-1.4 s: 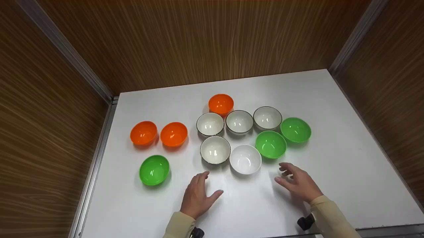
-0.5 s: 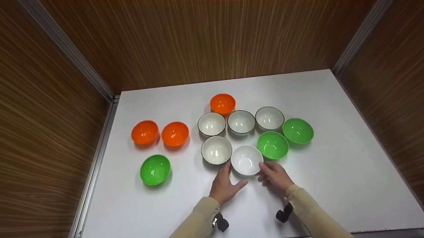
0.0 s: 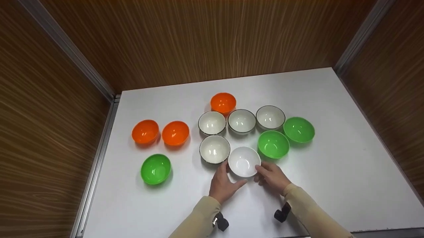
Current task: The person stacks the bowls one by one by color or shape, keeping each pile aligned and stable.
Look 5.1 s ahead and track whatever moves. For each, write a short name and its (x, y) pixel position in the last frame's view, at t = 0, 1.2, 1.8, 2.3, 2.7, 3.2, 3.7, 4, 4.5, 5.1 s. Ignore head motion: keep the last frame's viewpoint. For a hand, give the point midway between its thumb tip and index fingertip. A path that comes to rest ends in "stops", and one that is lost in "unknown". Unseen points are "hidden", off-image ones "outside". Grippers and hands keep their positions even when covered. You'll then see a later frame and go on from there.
white plastic bowl: (244, 162) (241, 163) (241, 162) (241, 163) (241, 163) (241, 163) (241, 163) (239, 164) (238, 170) hidden
green plastic bowl: (274, 145) (274, 145) (274, 145) (274, 145) (273, 145) (273, 144) (263, 147) (257, 150) (250, 154) (245, 160)
right hand: (257, 165) (255, 160) (285, 155) (290, 147) (288, 146) (288, 144) (279, 141) (273, 143) (266, 146) (260, 150)

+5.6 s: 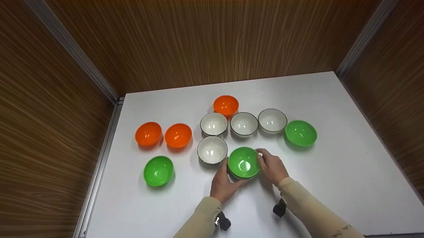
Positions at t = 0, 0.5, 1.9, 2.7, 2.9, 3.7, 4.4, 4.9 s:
right hand: (260, 152) (258, 152) (281, 139) (326, 129) (324, 132) (318, 135) (320, 137) (325, 133)

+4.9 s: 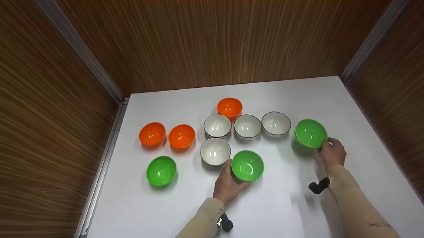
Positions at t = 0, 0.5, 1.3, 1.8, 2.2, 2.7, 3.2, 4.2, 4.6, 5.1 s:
green plastic bowl: (311, 134) (304, 130) (277, 142) (260, 151) (254, 156) (251, 162) (248, 164) stops
right hand: (329, 138) (322, 132) (295, 137) (277, 143) (270, 146) (264, 150) (261, 153) (262, 153) (262, 151) (259, 160)

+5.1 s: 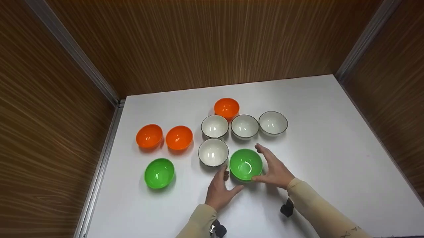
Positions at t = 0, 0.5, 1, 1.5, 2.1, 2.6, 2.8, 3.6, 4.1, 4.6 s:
green plastic bowl: (160, 174) (160, 174) (160, 174) (160, 174) (162, 172) (162, 172) (162, 171) (190, 163) (218, 162) (242, 163)
left hand: (238, 173) (225, 173) (191, 165) (174, 165) (169, 170) (166, 170) (167, 169) (194, 162) (222, 161) (245, 163)

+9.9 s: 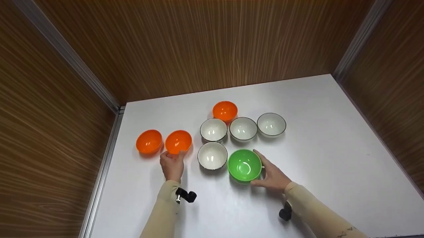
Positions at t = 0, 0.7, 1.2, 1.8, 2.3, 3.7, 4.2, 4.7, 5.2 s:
orange plastic bowl: (178, 142) (178, 142) (178, 143) (179, 144) (182, 143) (239, 160) (242, 163) stops
left hand: (180, 150) (179, 152) (179, 150) (179, 152) (181, 151) (229, 161) (230, 160) (232, 162) (240, 163)

